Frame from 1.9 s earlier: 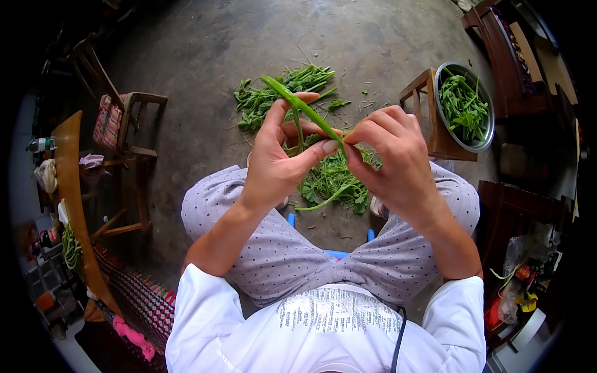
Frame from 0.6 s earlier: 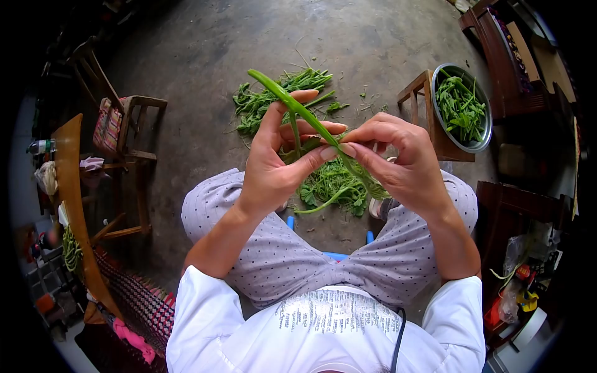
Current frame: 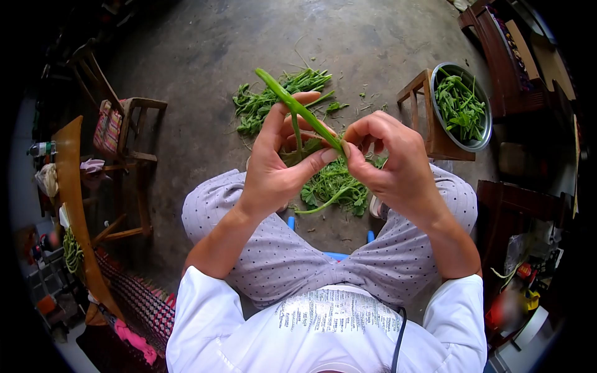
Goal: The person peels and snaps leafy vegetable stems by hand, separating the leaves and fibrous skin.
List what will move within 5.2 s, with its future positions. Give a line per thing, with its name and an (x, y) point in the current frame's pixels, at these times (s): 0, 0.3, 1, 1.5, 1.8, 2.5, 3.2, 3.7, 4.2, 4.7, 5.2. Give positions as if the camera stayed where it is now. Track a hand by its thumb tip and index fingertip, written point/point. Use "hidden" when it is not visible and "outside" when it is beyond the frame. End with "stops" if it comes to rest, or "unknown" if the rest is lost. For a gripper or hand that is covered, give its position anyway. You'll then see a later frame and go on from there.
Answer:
leafy green vegetable stem: (326, 135) (324, 135) (323, 147) (317, 137) (300, 132) (310, 140) (337, 135) (330, 138) (331, 149) (365, 137) (384, 147)
thick green stalk piece with leaf: hidden hidden hidden hidden hidden hidden hidden hidden (318, 142) (239, 101) (492, 49)
left hand: (334, 153)/(314, 98) (332, 145)/(313, 100) (326, 152)/(308, 98) (324, 145)/(300, 94) (292, 128)/(267, 84) (294, 134)/(279, 95) (314, 142)/(322, 125) (315, 140)/(315, 123) (279, 120)/(288, 105) (179, 100)/(183, 77) (506, 20)/(496, 14)
right hand: (350, 151)/(354, 143) (349, 146)/(354, 138) (418, 101)/(409, 102) (345, 156)/(356, 144) (386, 131)/(393, 129) (365, 132)/(359, 103) (349, 146)/(348, 132) (337, 146)/(335, 137) (336, 153)/(339, 144) (369, 140)/(374, 137) (395, 158)/(396, 155)

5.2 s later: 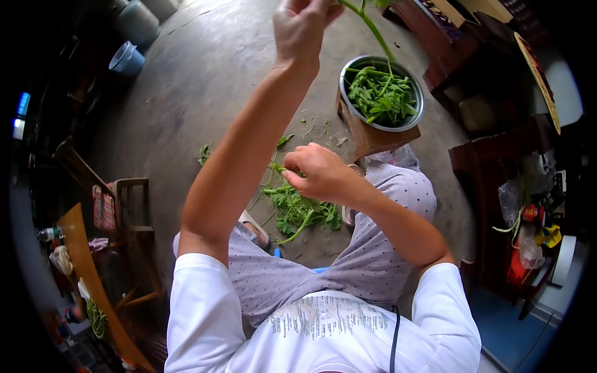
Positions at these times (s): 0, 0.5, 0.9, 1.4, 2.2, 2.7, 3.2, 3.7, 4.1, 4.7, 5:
leafy green vegetable stem: (279, 169) (294, 142) (264, 162) (243, 172) (228, 176) (233, 181) (244, 188) (227, 177) stops
thick green stalk piece with leaf: (371, 25) (376, 77) stops
left hand: outside (284, 145)/(282, 130) (260, 170)/(260, 159) (249, 177)/(239, 163) (210, 164)/(219, 154) (210, 165)/(216, 165) (216, 164)/(222, 167) (205, 160)/(208, 168) (206, 159)/(208, 168) (205, 162)/(206, 169) (203, 163)/(203, 168)
right hand: (290, 174)/(294, 170) (297, 145)/(301, 142) (265, 141)/(265, 144) (245, 155)/(247, 158) (276, 114)/(272, 111) (243, 167)/(240, 158) (242, 163)/(236, 147) (242, 186)/(240, 175) (243, 185)/(243, 177) (239, 184)/(242, 181) (238, 184)/(241, 181)

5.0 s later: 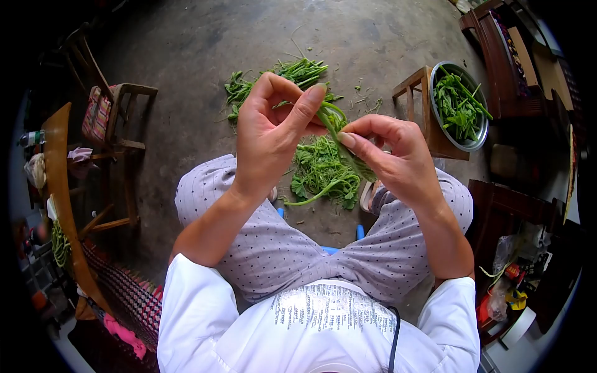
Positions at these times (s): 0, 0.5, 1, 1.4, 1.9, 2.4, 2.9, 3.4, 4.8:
leafy green vegetable stem: (338, 131) (344, 125) (354, 125) (355, 123) (348, 116) (354, 114) (359, 111) (354, 124) (343, 127)
left hand: (319, 89)/(303, 97) (326, 98)/(315, 97) (337, 114)/(323, 87) (348, 123)/(349, 113) (334, 113)/(340, 105) (336, 121)/(342, 119) (345, 123)/(351, 119) (340, 122)/(352, 117) (328, 118)/(343, 116)
right hand: (344, 140)/(343, 137) (355, 134)/(357, 129) (356, 133)/(353, 125) (365, 117)/(358, 111) (361, 127)/(362, 120) (364, 132)/(363, 125) (365, 135)/(370, 126) (441, 88)/(425, 95) (358, 139)/(348, 133)

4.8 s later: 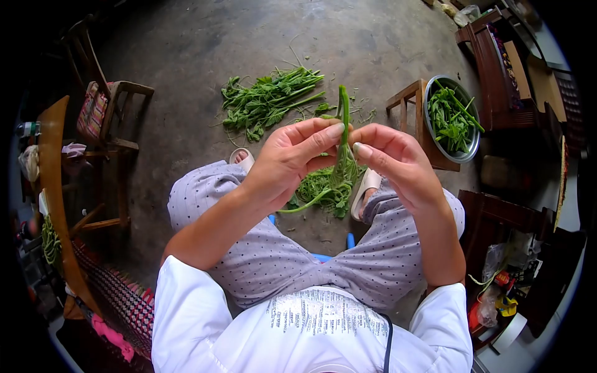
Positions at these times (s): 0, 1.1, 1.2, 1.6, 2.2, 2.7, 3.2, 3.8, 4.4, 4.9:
leafy green vegetable stem: (344, 138) (353, 145) (351, 141) (349, 129) (342, 124) (326, 107) (318, 104) (274, 79) (323, 133) (334, 136)
left hand: (330, 128)/(344, 128) (339, 147)/(343, 138) (336, 144)/(341, 135) (339, 133)/(338, 123) (315, 107)/(327, 102) (297, 93)/(306, 90) (294, 92)/(300, 91) (255, 76)/(261, 71) (341, 140)/(334, 121) (325, 117)/(336, 117)
right hand: (358, 150)/(348, 144) (361, 151)/(362, 145) (360, 147)/(360, 143) (359, 138)/(357, 132) (351, 146)/(355, 133) (335, 155)/(333, 135) (332, 146)/(329, 139) (328, 148)/(323, 143) (362, 113)/(346, 114) (355, 125)/(358, 123)

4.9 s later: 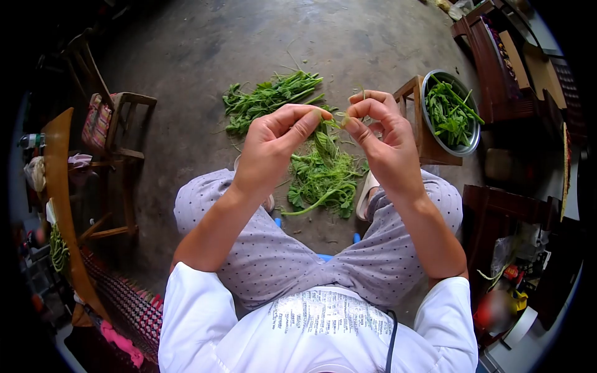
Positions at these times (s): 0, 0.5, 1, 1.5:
leafy green vegetable stem: (326, 135) (284, 106) (463, 114) hidden
left hand: (315, 117)/(326, 117) (258, 88)/(277, 80) (453, 88)/(451, 89) (283, 96)/(280, 91)
right hand: (345, 123)/(348, 121) (351, 165)/(351, 160) (342, 184)/(339, 179) (340, 179)/(334, 161)

